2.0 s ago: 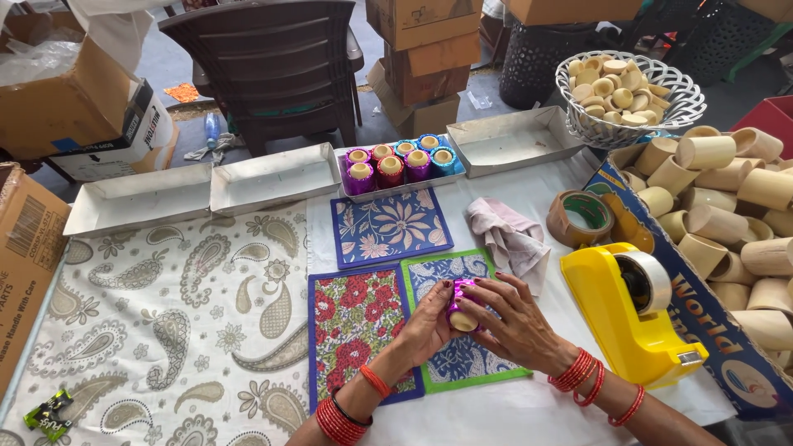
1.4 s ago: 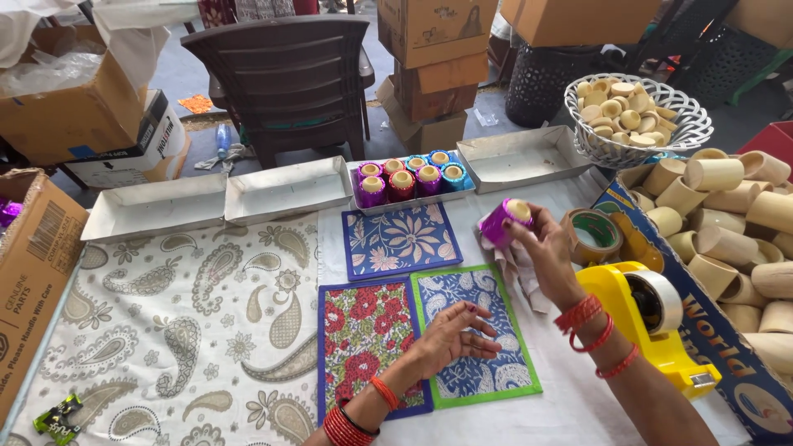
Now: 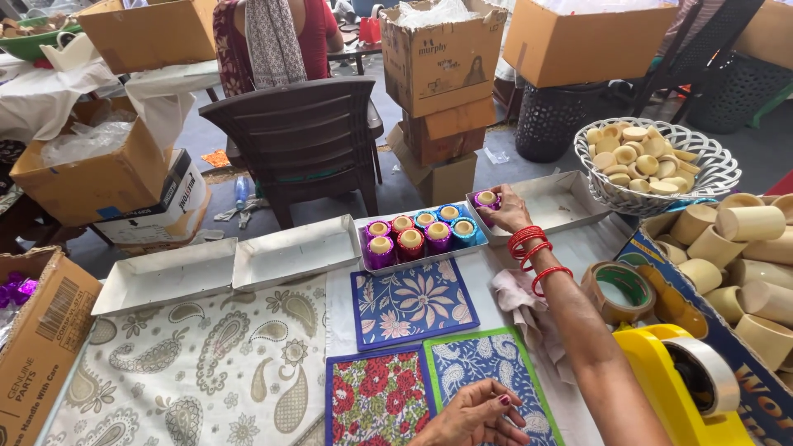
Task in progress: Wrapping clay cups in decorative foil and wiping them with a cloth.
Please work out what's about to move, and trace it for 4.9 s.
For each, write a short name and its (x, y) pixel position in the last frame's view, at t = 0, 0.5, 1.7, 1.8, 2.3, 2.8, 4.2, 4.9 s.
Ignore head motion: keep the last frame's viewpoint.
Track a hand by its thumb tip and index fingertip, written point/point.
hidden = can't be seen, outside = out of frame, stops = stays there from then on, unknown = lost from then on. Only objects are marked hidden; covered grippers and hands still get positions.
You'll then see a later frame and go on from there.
plain beige clay cup: hidden hidden hidden hidden (543, 277) (461, 392) (459, 418) (435, 415)
pale pink cloth: (527, 312) (527, 312) (527, 312) (527, 312) (527, 312) (538, 305) (502, 370) (480, 384)
left hand: (504, 397)/(513, 401) (505, 396)/(515, 403) (496, 399)/(509, 399) (492, 399)/(510, 399) (440, 358)/(487, 358) (453, 353)/(487, 355) (469, 392)/(476, 382) (444, 384)/(465, 362)
right hand: (480, 210)/(492, 192) (483, 215)/(494, 181) (751, 244)/(726, 206) (754, 239)/(743, 216) (544, 308)/(528, 260) (503, 302)/(514, 259) (534, 317)/(497, 315) (544, 306)/(506, 304)

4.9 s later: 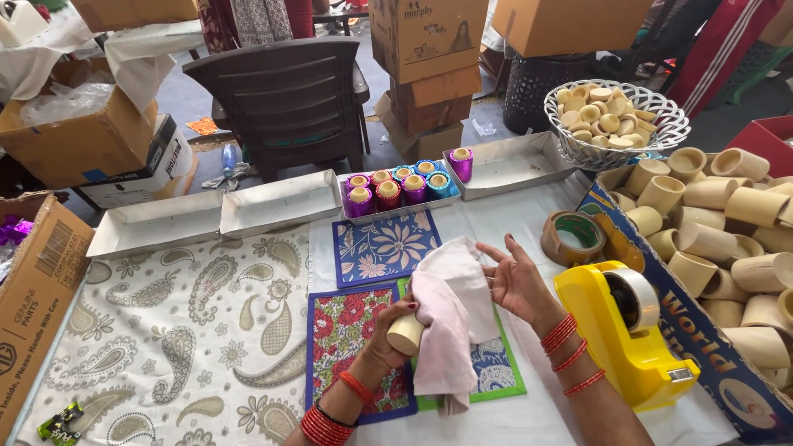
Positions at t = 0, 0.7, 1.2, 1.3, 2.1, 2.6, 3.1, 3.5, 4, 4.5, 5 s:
plain beige clay cup: (406, 332) (405, 315) (407, 304) (406, 306) (417, 308) (440, 322) (434, 305) (447, 319) (439, 310) stops
pale pink cloth: (451, 315) (500, 284) (439, 302) (439, 303) (437, 308) (463, 316) (444, 317) (459, 307) (433, 329) (443, 324) (449, 323)
left hand: (414, 304)/(435, 290) (401, 291)/(415, 293) (407, 293)/(407, 280) (402, 297)/(406, 283) (419, 297)/(410, 279) (455, 330)/(440, 298) (441, 312)/(435, 285) (457, 336)/(452, 294) (451, 323)/(447, 293) (445, 318)/(446, 292) (444, 317)/(446, 298)
right hand: (507, 241)/(476, 244) (525, 242)/(515, 244) (424, 339)/(409, 319) (422, 336)/(403, 299) (430, 320)/(428, 283) (461, 326)/(440, 305) (428, 326)/(447, 280) (445, 309)/(448, 273) (441, 314)/(445, 273) (452, 315)/(460, 274) (469, 287)/(447, 277)

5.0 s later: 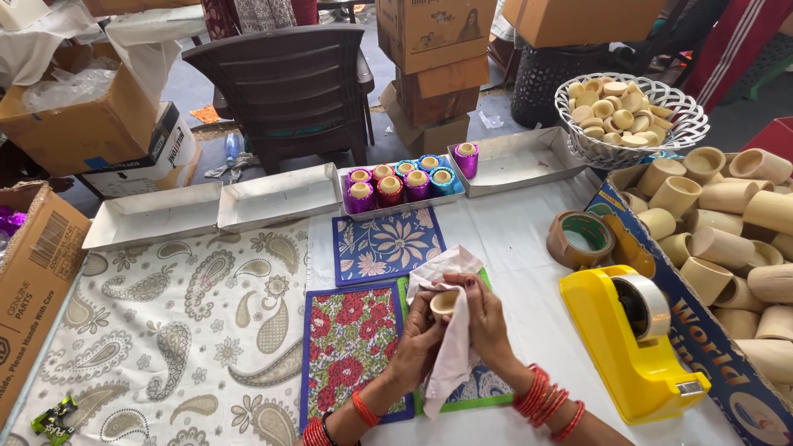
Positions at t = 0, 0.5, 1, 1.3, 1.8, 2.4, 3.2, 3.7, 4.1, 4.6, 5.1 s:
plain beige clay cup: (445, 307) (423, 300) (425, 301) (442, 311) (427, 306) (435, 303) (426, 315) (404, 314) (400, 311) (405, 309) (409, 313)
pale pink cloth: (450, 320) (446, 314) (446, 314) (453, 311) (449, 314) (448, 313) (452, 297) (429, 292) (439, 286) (443, 296) (445, 289)
left hand: (444, 313)/(447, 294) (433, 309)/(424, 295) (434, 311)/(424, 295) (449, 322)/(433, 306) (437, 308)/(433, 289) (435, 310)/(441, 291) (428, 299)/(433, 291) (390, 297)/(402, 292) (386, 291)/(396, 295) (392, 295)/(401, 295) (403, 286)/(412, 300)
right hand: (470, 284)/(448, 273) (437, 317)/(440, 280) (416, 336)/(448, 279) (466, 303)/(447, 279) (443, 313)/(433, 283) (456, 303)/(459, 260) (469, 292)/(467, 275) (442, 322)/(427, 304) (435, 328)/(420, 305) (428, 347)/(416, 306) (445, 324)/(427, 313)

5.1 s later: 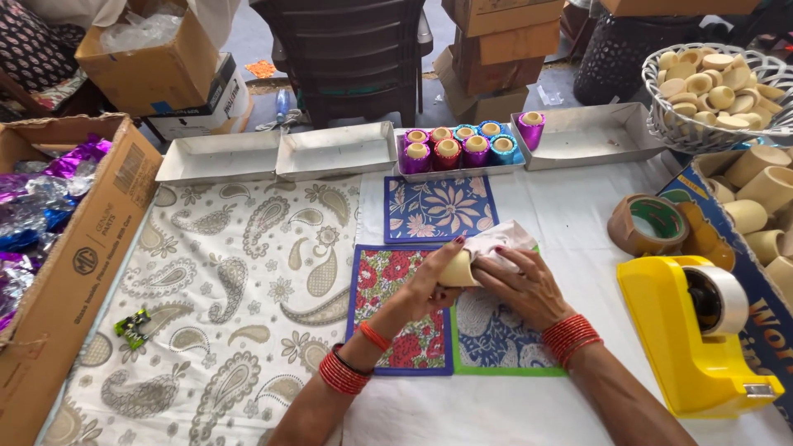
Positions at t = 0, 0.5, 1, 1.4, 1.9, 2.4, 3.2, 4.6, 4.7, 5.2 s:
plain beige clay cup: (460, 269) (472, 264) (465, 263) (472, 258) (464, 266) (472, 262) (471, 269) (475, 275) stops
pale pink cloth: (498, 250) (502, 285) (496, 275) (498, 281) (494, 277) (494, 278) (496, 276) (493, 287) stops
left hand: (457, 241)/(464, 257) (484, 285)/(469, 246) (457, 244)/(459, 245) (477, 261)/(465, 242) (454, 239)/(465, 264) (464, 251)/(464, 255) (471, 250)/(477, 273) (464, 256)/(472, 263) (454, 253)/(465, 271) (459, 253)/(466, 267)
right hand: (493, 285)/(477, 272) (511, 274)/(493, 248) (484, 292)/(484, 268) (487, 277)/(484, 257) (479, 298)/(479, 276) (481, 291)/(489, 266) (486, 301)/(489, 280) (484, 308)/(493, 281) stops

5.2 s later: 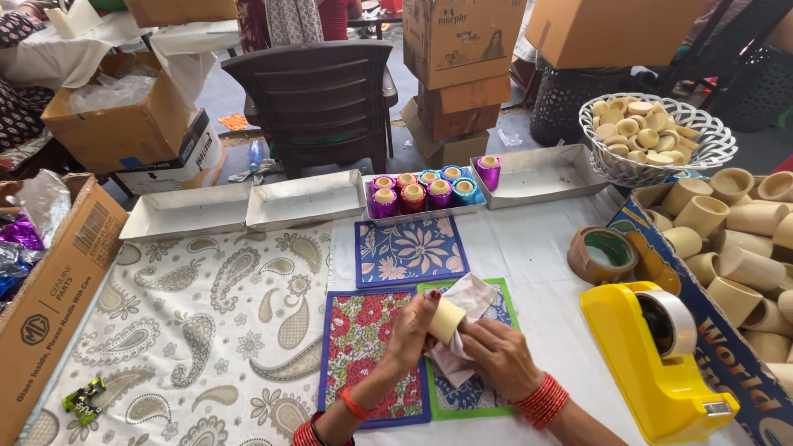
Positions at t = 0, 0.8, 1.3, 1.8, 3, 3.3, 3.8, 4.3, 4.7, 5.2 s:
plain beige clay cup: (445, 320) (449, 311) (446, 314) (445, 317) (454, 313) (448, 322) (455, 310) (455, 307) (447, 315) (450, 319)
pale pink cloth: (462, 325) (472, 335) (468, 332) (466, 332) (473, 336) (462, 333) (475, 333) (479, 334) (464, 330) (465, 331)
left hand: (428, 297)/(437, 309) (447, 310)/(439, 300) (440, 307)/(438, 302) (437, 303)/(442, 311) (450, 315)/(440, 308) (438, 307)/(437, 313) (457, 318)/(443, 301) (454, 317)/(444, 291) (443, 306)/(442, 296) (443, 302)/(446, 295)
right hand: (459, 351)/(461, 328) (464, 337)/(462, 314) (464, 341)/(462, 314) (463, 344)/(464, 320) (464, 338)/(463, 317) (459, 347)/(466, 318) (464, 340)/(467, 314) (468, 338)/(466, 313) (463, 346)/(466, 320) (466, 349)/(470, 322)

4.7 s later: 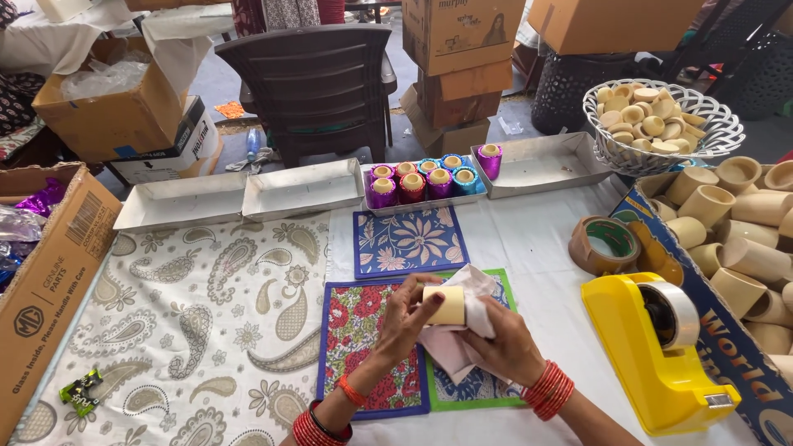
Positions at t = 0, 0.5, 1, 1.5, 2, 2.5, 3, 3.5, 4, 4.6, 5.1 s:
plain beige clay cup: (445, 305) (448, 309) (450, 309) (448, 307) (444, 302) (420, 297) (435, 307) (449, 312) (447, 306) (443, 308) (444, 301)
pale pink cloth: (462, 320) (463, 322) (461, 322) (460, 322) (460, 321) (500, 295) (463, 311) (476, 332) (474, 332) stops
left hand: (441, 296)/(441, 285) (442, 292)/(444, 285) (440, 291)/(445, 287) (439, 290)/(445, 285) (439, 295)/(441, 280) (391, 275)/(421, 290) (416, 287)/(437, 305) (452, 321)/(435, 290) (431, 288)/(441, 296) (442, 303)/(433, 293) (433, 292)/(432, 290)
right hand: (461, 336)/(464, 310) (463, 339)/(468, 312) (466, 336)/(471, 308) (462, 338)/(465, 307) (462, 333)/(464, 307) (509, 299)/(536, 279) (460, 339)/(450, 317) (489, 344)/(477, 333) (467, 342)/(471, 320) (465, 328)/(462, 313) (465, 325)/(463, 296)

